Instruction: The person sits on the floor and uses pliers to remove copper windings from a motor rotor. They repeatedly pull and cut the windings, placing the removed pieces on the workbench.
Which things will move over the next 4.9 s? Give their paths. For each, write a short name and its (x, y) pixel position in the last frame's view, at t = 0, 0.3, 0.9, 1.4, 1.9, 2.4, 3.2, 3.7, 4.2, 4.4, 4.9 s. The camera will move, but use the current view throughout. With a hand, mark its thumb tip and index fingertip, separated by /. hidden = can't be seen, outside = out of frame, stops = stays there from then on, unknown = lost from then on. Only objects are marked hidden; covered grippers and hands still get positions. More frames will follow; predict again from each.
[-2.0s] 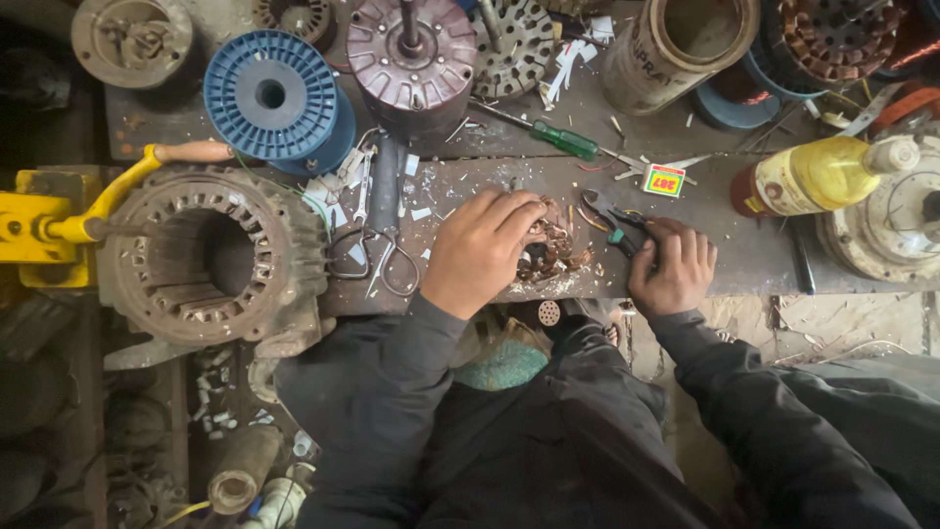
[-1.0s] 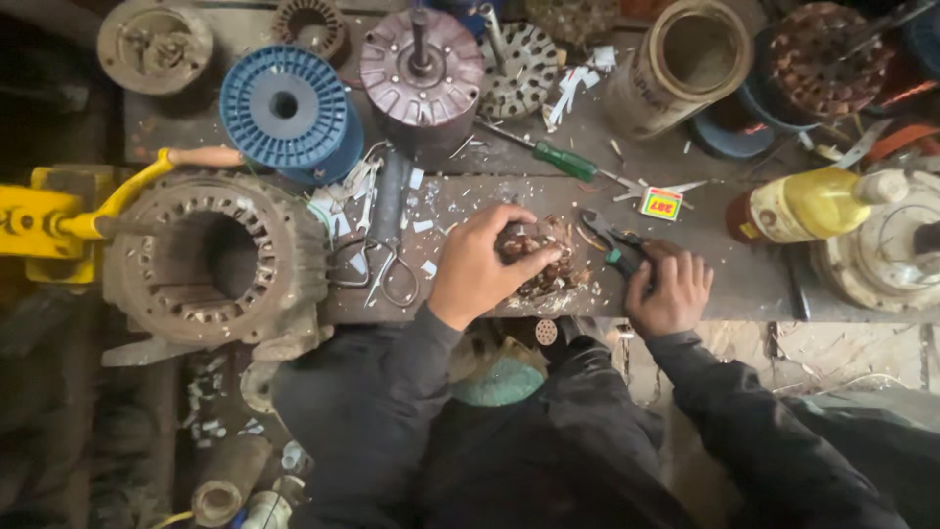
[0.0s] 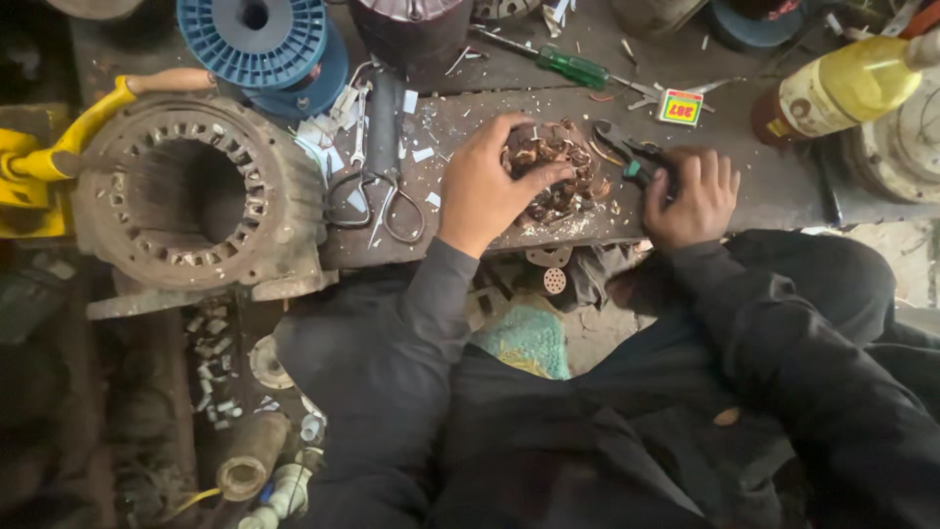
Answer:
motor rotor with copper windings: (548, 175) (550, 178) (486, 173) (481, 168) (492, 175) (519, 196) (513, 178) (494, 165) (505, 169) (513, 163) (528, 177)
green and black handled cutting pliers: (632, 159) (627, 156) (638, 148) (637, 210) (595, 224) (602, 252) (608, 250) (645, 183) (629, 164) (631, 154) (622, 226)
left hand: (572, 173)/(531, 121) (567, 169)/(527, 135) (473, 122)/(471, 123) (476, 113)/(462, 120) (488, 124)/(468, 135) (527, 156)/(486, 144) (518, 143)/(487, 117) (481, 123)/(459, 115) (485, 119)/(469, 118) (500, 118)/(468, 124) (550, 166)/(508, 131)
right hand: (661, 173)/(671, 163) (633, 180)/(671, 172) (635, 174)/(664, 177) (613, 244)/(622, 229) (602, 275)/(594, 223) (613, 305)/(610, 246) (619, 312)/(609, 312) (679, 205)/(641, 156) (651, 176)/(632, 132) (641, 168)/(634, 120) (638, 237)/(607, 228)

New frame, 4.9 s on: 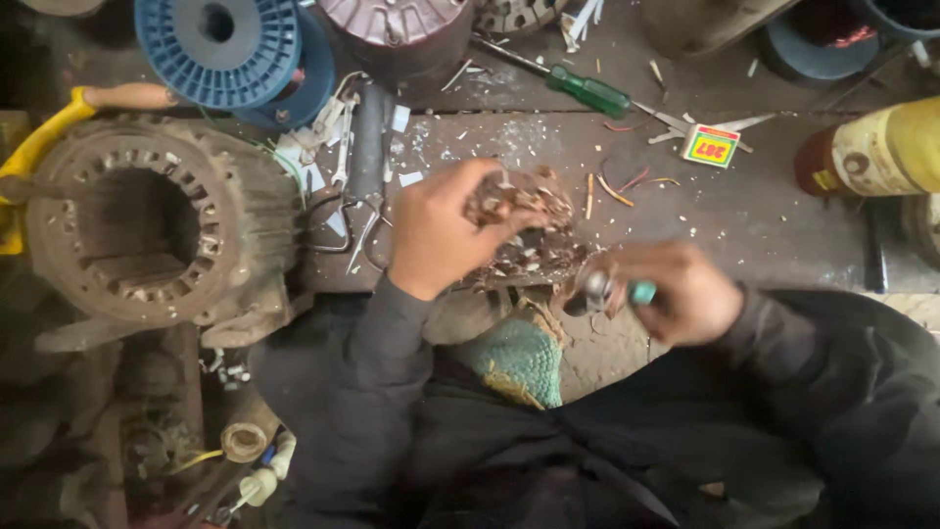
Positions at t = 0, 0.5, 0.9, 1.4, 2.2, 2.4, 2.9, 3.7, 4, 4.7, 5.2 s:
motor rotor with copper windings: (517, 223) (501, 204) (494, 202) (514, 203) (532, 193) (525, 193) (488, 211) (488, 217) (499, 213) (489, 197) (492, 196)
green and black handled cutting pliers: (617, 291) (657, 178) (661, 180) (650, 190) stops
bunch of cut copper wire pieces: (576, 298) (588, 179) (585, 189) stops
left hand: (542, 215)/(501, 168) (515, 186)/(470, 150) (516, 195)/(478, 153) (535, 196)/(495, 153) (568, 196)/(512, 160) (552, 195)/(506, 160) (437, 188)/(445, 167) (436, 175)/(467, 167) (466, 173)/(455, 145) (523, 249)/(512, 245) (532, 256)/(504, 210)
right hand: (639, 294)/(604, 281) (688, 190)/(697, 168) (681, 218)/(697, 182) (550, 249)/(561, 211) (475, 413)/(472, 404) (571, 278)/(578, 256) (540, 272)/(556, 209) (558, 259)/(555, 233) (548, 251)/(554, 231) (558, 248)/(565, 235) (558, 243)/(565, 227)

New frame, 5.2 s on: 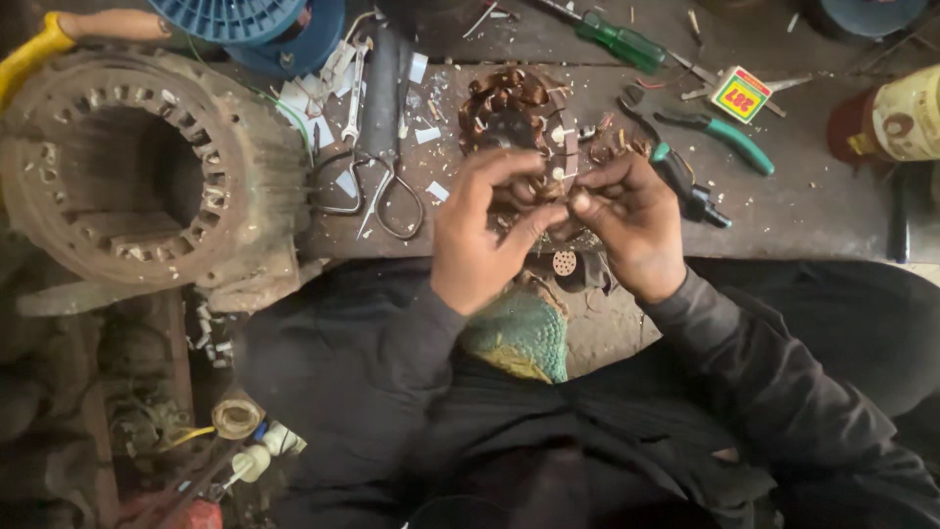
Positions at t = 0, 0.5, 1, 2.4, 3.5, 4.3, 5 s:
motor rotor with copper windings: (517, 147) (519, 145) (521, 140) (518, 138) (517, 132) (521, 119) (516, 122)
left hand: (559, 213)/(531, 162) (547, 221)/(545, 183) (532, 211)/(533, 198) (569, 232)/(581, 206) (509, 232)/(505, 201) (519, 217)/(510, 179) (503, 206)/(499, 186)
right hand: (582, 201)/(590, 185) (566, 220)/(569, 200) (553, 243)/(588, 190) (589, 228)/(584, 204) (534, 237)/(534, 205) (541, 210)/(549, 192) (527, 229)/(537, 186)

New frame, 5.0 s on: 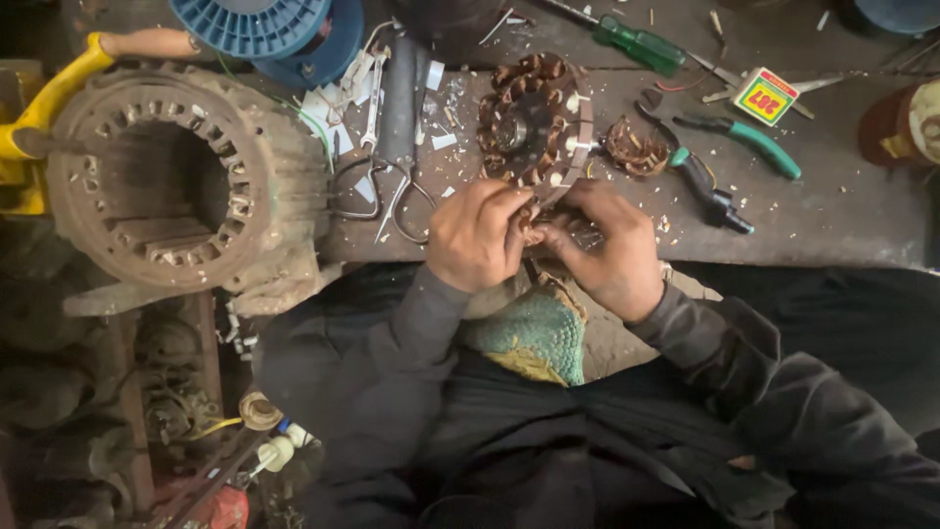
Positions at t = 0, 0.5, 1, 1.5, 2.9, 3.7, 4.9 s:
motor rotor with copper windings: (535, 129) (540, 127) (556, 97) (554, 113) (536, 149) (538, 148) (552, 166)
left hand: (520, 213)/(516, 193) (542, 238)/(525, 221) (528, 193)/(509, 156) (538, 185)/(517, 156) (540, 210)/(528, 199) (559, 220)/(529, 180) (560, 240)/(535, 204)
right hand: (545, 235)/(555, 193) (559, 268)/(582, 212) (647, 179)/(651, 146) (575, 196)/(600, 155) (572, 234)/(580, 222) (590, 231)/(607, 223) (620, 194)/(639, 169)

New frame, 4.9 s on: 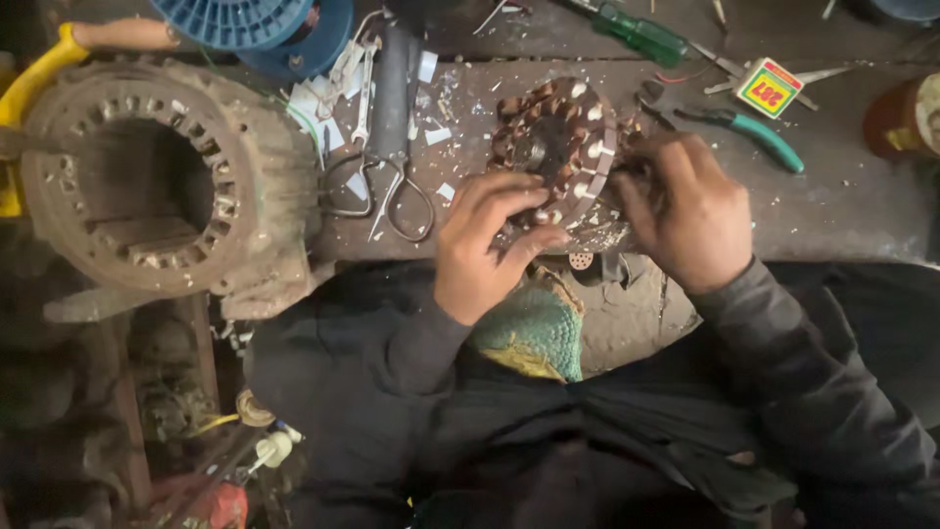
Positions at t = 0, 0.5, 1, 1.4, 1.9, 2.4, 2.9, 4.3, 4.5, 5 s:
motor rotor with copper windings: (554, 154) (557, 153) (561, 143) (557, 141) (557, 129) (559, 133) (565, 131) (530, 111) (558, 138) (587, 147)
bunch of cut copper wire pieces: (634, 144) (650, 133) stops
left hand: (563, 232)/(536, 194) (549, 215)/(543, 203) (559, 215)/(554, 192) (572, 217)/(539, 196) (568, 208)/(540, 195) (565, 196)/(535, 183) (545, 186)/(546, 164) (546, 189)/(514, 174) (549, 209)/(542, 186) (569, 216)/(569, 189)
right hand: (624, 182)/(644, 155) (551, 252)/(578, 212) (574, 230)/(600, 192) (573, 233)/(592, 212) (573, 221)/(594, 197) (568, 220)/(586, 206) (564, 216)/(588, 190) (545, 195)/(566, 178) (561, 210)/(567, 187) (595, 220)/(602, 212)

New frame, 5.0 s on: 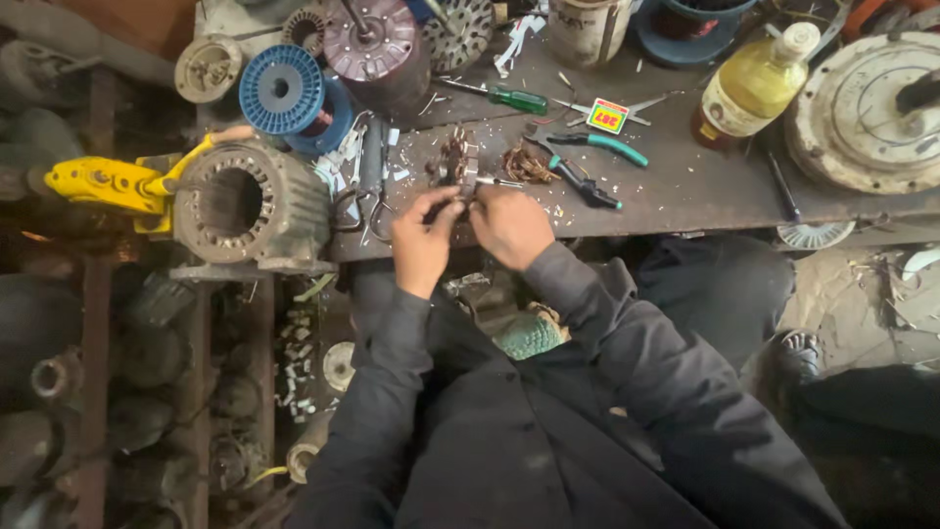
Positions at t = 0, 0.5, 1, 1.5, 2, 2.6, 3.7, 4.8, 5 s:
motor rotor with copper windings: (457, 170) (451, 174) (449, 181) (457, 177) (453, 175) (450, 171) (450, 171) (423, 170) (419, 170)
left hand: (456, 211)/(453, 195) (457, 214)/(452, 199) (450, 200)/(438, 195) (456, 218)/(446, 206) (461, 213)/(446, 205) (469, 210)/(446, 204) (467, 202)/(456, 200) (432, 153)/(429, 149) (435, 154)/(435, 154)
right hand: (473, 213)/(482, 212) (480, 215)/(487, 194) (476, 228)/(482, 220) (466, 242)/(481, 221) (466, 234)/(480, 217) (467, 232)/(481, 209) (472, 227)/(490, 205) (462, 189)/(457, 154) (438, 197)/(440, 170)

